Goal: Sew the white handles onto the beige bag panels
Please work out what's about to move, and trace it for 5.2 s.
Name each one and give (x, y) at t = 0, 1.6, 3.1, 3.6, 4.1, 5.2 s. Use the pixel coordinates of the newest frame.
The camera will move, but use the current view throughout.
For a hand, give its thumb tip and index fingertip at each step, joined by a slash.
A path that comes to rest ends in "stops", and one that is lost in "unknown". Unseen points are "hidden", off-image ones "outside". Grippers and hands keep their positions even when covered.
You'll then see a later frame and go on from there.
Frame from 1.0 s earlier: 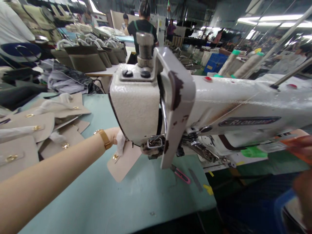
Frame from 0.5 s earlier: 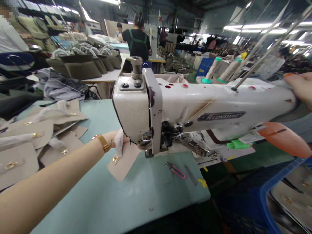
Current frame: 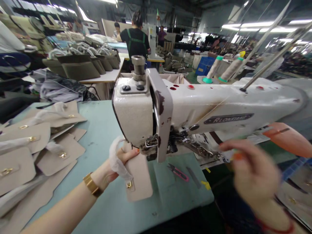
beige bag panel with white handle: (136, 170) (137, 170) (137, 171) (138, 170) (141, 168) (142, 168)
sewing machine handwheel: (303, 104) (303, 104) (303, 104) (294, 100) (289, 97) (289, 97)
left hand: (140, 153)/(142, 146) (140, 150)/(141, 148) (142, 150)/(143, 145) (142, 150)/(143, 145) (143, 156)/(140, 150) (147, 157)/(142, 149)
right hand: (203, 163)/(196, 158) (145, 158)/(146, 171) unknown

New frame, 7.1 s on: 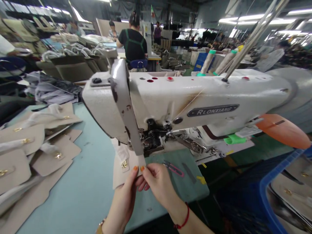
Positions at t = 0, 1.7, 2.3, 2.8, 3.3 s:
beige bag panel with white handle: (127, 162) (120, 153) (118, 149) (117, 150) (116, 158)
left hand: (138, 167)/(141, 168) (136, 152)/(133, 161) (136, 146)/(133, 150) (133, 148)/(136, 152) (134, 169)/(138, 166)
right hand: (140, 165)/(139, 180) (145, 193)/(145, 200) (145, 193)/(146, 202) (146, 192)/(145, 201) (149, 183)/(148, 194)

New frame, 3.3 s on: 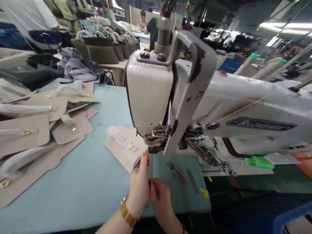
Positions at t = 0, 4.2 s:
beige bag panel with white handle: (125, 147) (112, 148)
left hand: (140, 162)/(144, 160) (145, 146)/(138, 156)
right hand: (151, 181)/(147, 191) (147, 168)/(141, 174)

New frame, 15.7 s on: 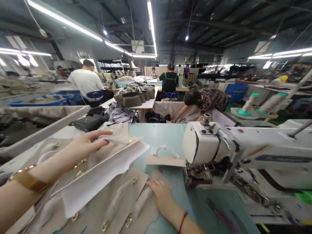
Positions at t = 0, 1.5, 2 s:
beige bag panel with white handle: (100, 162) (109, 163) (109, 163)
beige bag panel with white handle: (145, 208) outside outside
left hand: (107, 140)/(111, 134) (149, 211)/(151, 196) outside/(170, 225)
right hand: (157, 190)/(148, 183) outside outside

